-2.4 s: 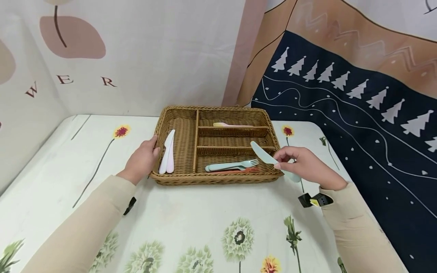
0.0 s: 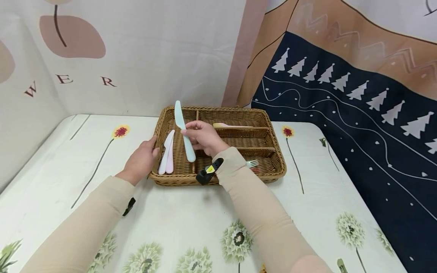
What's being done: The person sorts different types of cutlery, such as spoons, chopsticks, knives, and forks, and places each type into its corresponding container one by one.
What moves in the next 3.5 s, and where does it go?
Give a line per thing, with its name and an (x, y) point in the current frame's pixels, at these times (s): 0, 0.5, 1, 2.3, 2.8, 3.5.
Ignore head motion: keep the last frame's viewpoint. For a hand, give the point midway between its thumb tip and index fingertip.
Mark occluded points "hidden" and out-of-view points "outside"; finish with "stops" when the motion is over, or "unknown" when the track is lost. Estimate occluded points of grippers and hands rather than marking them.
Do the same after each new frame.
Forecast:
light blue plastic knife: (184, 131) (175, 138) (168, 143) (163, 151) (165, 153) (169, 154)
right hand: (175, 129) (166, 134) (160, 140) (159, 148) (160, 148) (168, 132)

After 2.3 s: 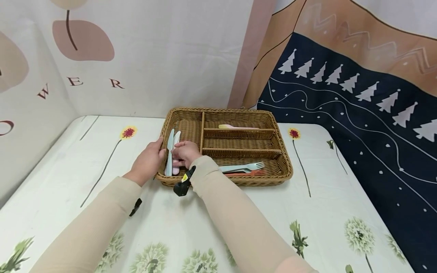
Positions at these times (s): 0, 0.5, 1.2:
right hand: (165, 149) (166, 149) (174, 133)

